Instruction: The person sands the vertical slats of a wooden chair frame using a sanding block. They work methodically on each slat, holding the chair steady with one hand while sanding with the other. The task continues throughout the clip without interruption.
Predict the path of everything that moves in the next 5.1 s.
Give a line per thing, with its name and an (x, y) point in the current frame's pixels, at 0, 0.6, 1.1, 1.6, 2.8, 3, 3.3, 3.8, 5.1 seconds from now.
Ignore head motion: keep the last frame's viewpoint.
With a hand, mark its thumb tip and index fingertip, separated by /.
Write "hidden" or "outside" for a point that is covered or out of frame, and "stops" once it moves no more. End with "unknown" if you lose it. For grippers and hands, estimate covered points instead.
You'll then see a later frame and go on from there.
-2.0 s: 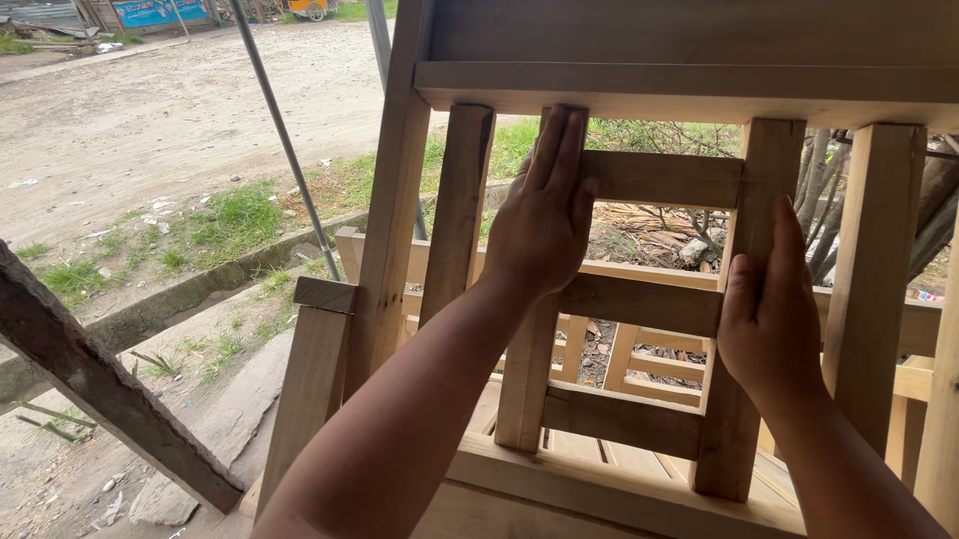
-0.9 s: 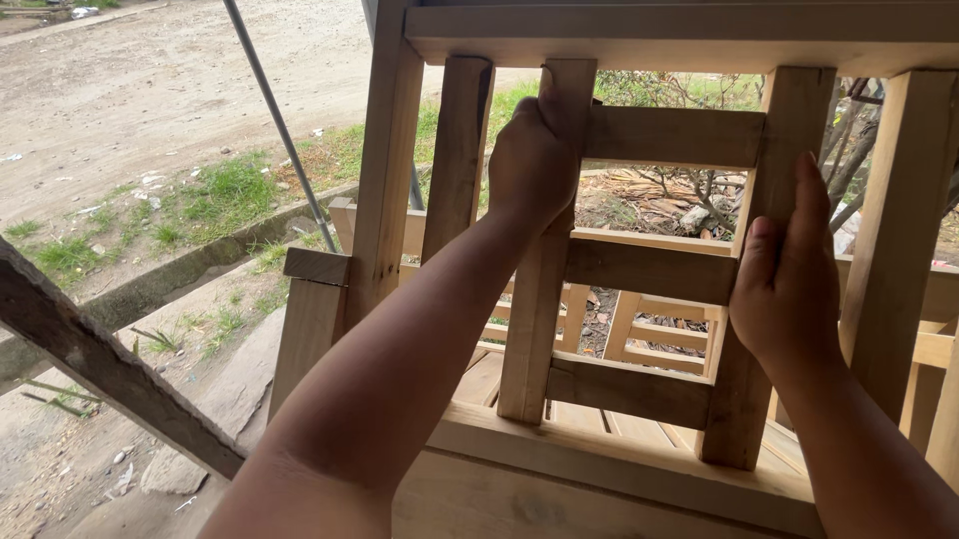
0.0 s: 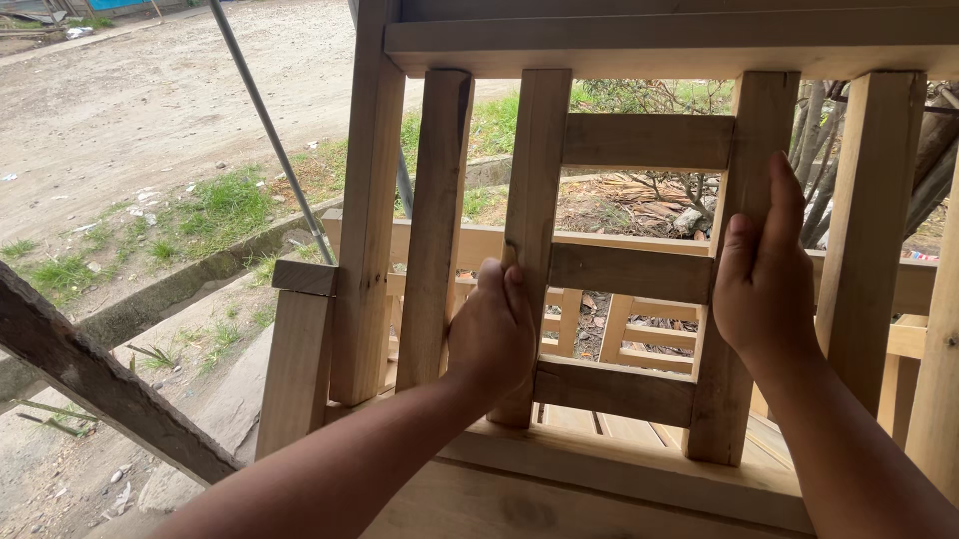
folded piece of sandpaper: (509, 258) (513, 251) (533, 257) hidden (543, 236) (545, 207) (640, 224) (555, 225) (543, 307)
left hand: (520, 267)/(514, 286) (534, 267)/(514, 266) (587, 285)/(542, 204) (601, 178)/(540, 99) (588, 262)/(572, 182) (596, 250)/(565, 170) (688, 323)/(699, 237) (607, 291)/(600, 202) (406, 230)/(393, 201)
right hand: (739, 220)/(784, 159) (740, 217)/(785, 154) (737, 223)/(784, 161) (733, 224)/(780, 159) (742, 218)/(770, 161) (756, 215)/(734, 196) (837, 215)/(722, 193) (838, 207)/(712, 194) (543, 374)/(552, 316)

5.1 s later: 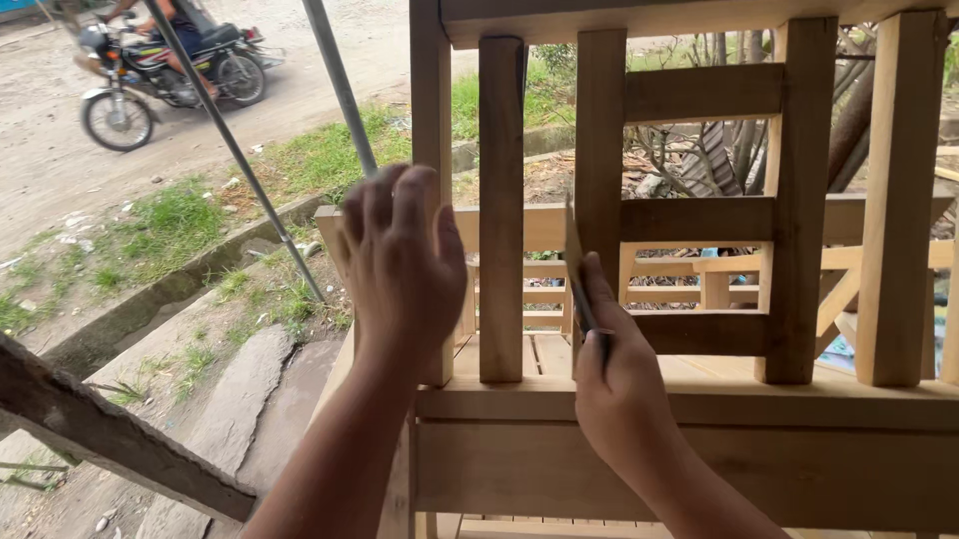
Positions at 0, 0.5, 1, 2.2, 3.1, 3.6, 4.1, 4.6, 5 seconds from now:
folded piece of sandpaper: (578, 273) (546, 231) (509, 254) (506, 182) (515, 257) (507, 205) (503, 274) (506, 313) (501, 145)
left hand: (448, 209)/(431, 182) (454, 213)/(439, 237) stops
right hand: (588, 336)/(588, 280) (491, 285)/(544, 212) (520, 193)/(533, 194) (532, 75)/(521, 102) (529, 179)/(530, 201) (526, 119)/(532, 139) (518, 225)/(512, 253) (517, 276)/(512, 284) (505, 80)/(536, 74)

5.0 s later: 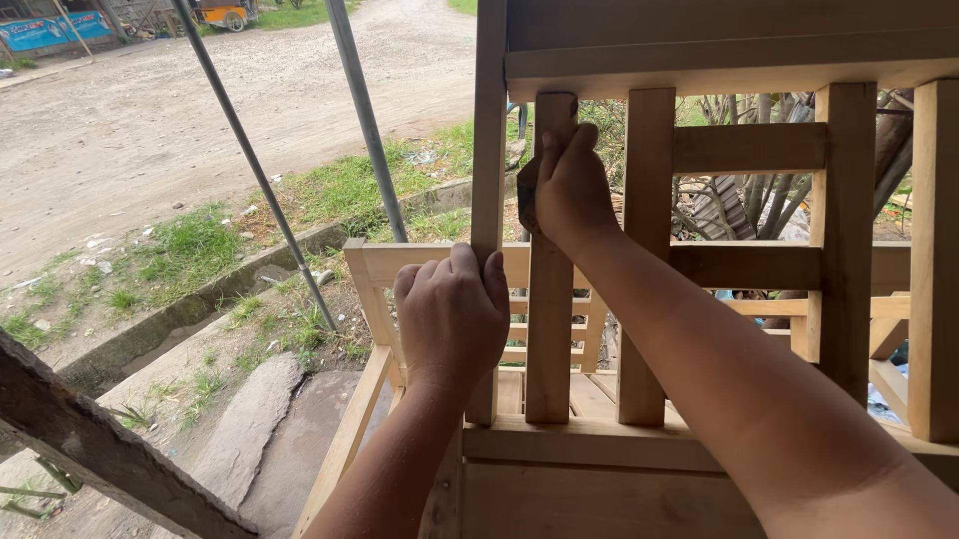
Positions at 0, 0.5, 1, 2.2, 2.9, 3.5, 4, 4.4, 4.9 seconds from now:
folded piece of sandpaper: (535, 187) (531, 247) (541, 259) (531, 212) (532, 235) (527, 190) (525, 192) (524, 244) (501, 266)
left hand: (494, 254)/(475, 278) (494, 259)/(475, 279) (493, 264)/(472, 282) (492, 267)/(474, 287) (498, 260)/(477, 282) (493, 264)/(473, 284) (492, 264)/(472, 282) (491, 266)/(469, 281) (467, 270)/(443, 285)
right hand: (542, 127)/(571, 122) (525, 219)/(525, 150) (523, 276)/(520, 205) (531, 173)/(521, 123) (525, 225)/(521, 164) (523, 177)/(538, 107) (522, 187)/(540, 112) (522, 246)/(539, 176) (496, 258)/(515, 187)

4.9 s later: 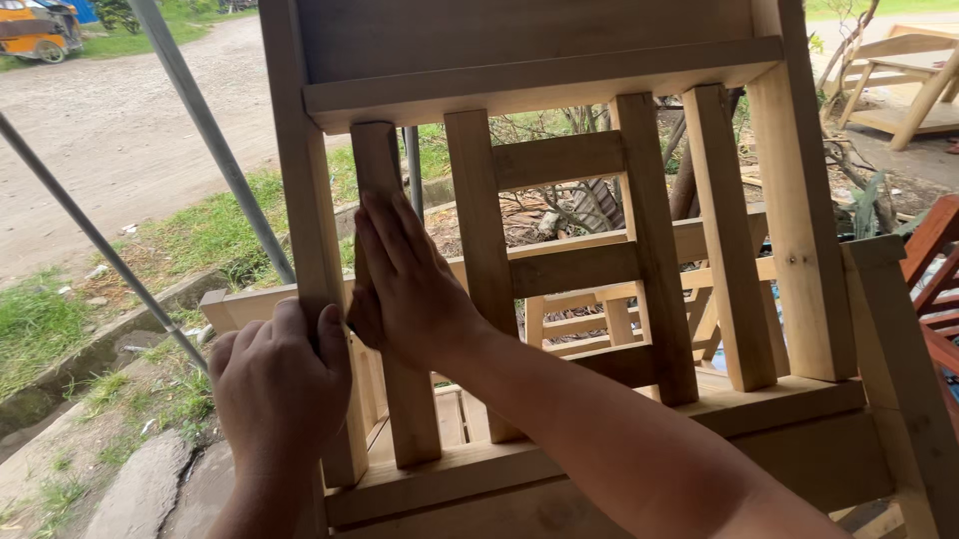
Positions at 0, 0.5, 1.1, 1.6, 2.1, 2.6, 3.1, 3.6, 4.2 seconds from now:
folded piece of sandpaper: (369, 299) (388, 271) (381, 181) (365, 157) (368, 158) (345, 207) (367, 346) (363, 339) (382, 326)
left hand: (330, 311)/(309, 331) (417, 347)/(375, 274) (399, 230)/(378, 176) (392, 203)/(369, 146) (397, 188)/(369, 126) (365, 208)/(357, 215) (389, 354)/(388, 358) (383, 336)/(382, 339) (409, 341)/(350, 303)
right hand: (363, 292)/(369, 216) (403, 299)/(370, 276) (470, 264)/(489, 206) (461, 301)/(484, 213) (464, 294)/(489, 207) (453, 305)/(488, 208) (459, 298)/(493, 205) stops

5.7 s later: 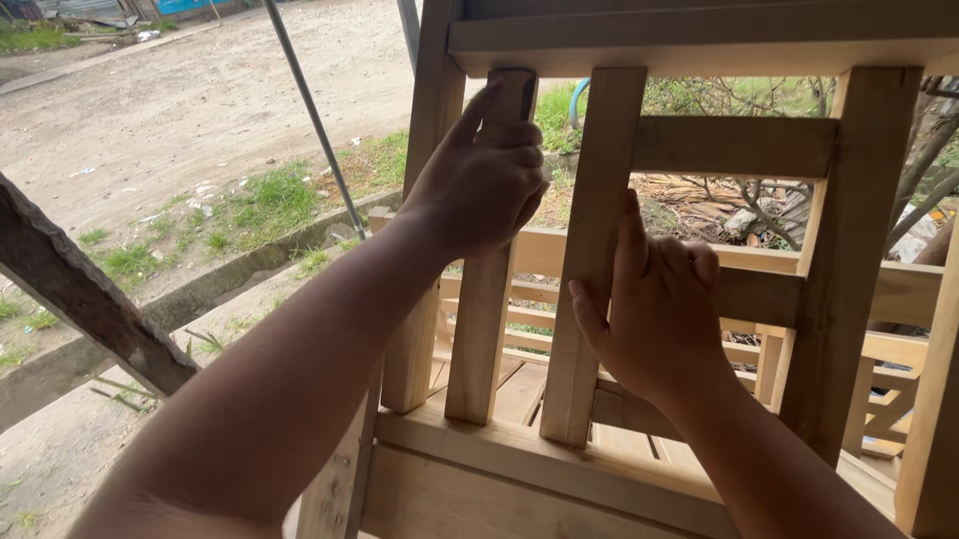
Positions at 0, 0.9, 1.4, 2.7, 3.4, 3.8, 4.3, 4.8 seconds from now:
folded piece of sandpaper: (506, 147) (490, 333) (495, 304) (490, 376) (518, 269) (518, 266) (508, 201) (599, 243)
left hand: (534, 203)/(505, 209) (506, 380)/(479, 385) (507, 352)/(480, 349) (492, 428)/(500, 423) (525, 326)/(512, 336) (521, 321)/(507, 326) (488, 250)/(493, 241) (443, 259)/(460, 245)
right hand: (578, 292)/(634, 197) (578, 285)/(638, 193) (581, 284)/(641, 191) (587, 279)/(647, 182) (592, 278)/(652, 175) (593, 277)/(651, 178) (593, 291)/(648, 170) (633, 258)/(608, 240)

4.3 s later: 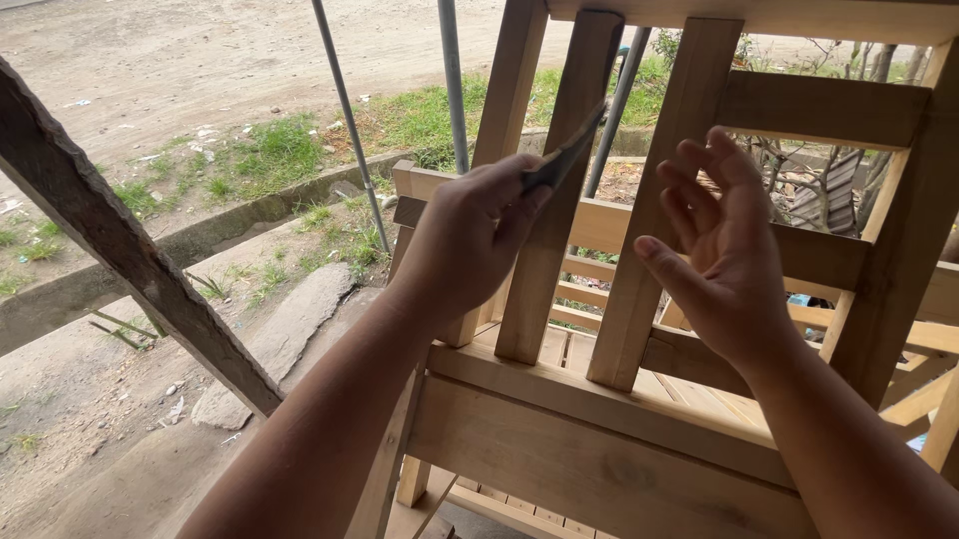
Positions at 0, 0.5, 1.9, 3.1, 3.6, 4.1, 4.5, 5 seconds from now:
folded piece of sandpaper: (563, 156) (646, 206) (526, 330) (526, 323) (517, 325) (531, 331) (525, 324) (517, 319)
left hand: (538, 203)/(542, 195) (492, 208)/(508, 197) (465, 252)/(437, 200) (464, 248)/(439, 197) (460, 250)/(449, 199) (457, 249)/(444, 205) (457, 249)/(443, 201) (465, 246)/(451, 195)
right hand: (645, 249)/(713, 133) (681, 223)/(654, 205) (531, 384)/(512, 393) (552, 376)/(522, 369) (534, 373)/(502, 352) (532, 383)/(513, 375) (533, 377)/(492, 358) (561, 376)/(526, 357)

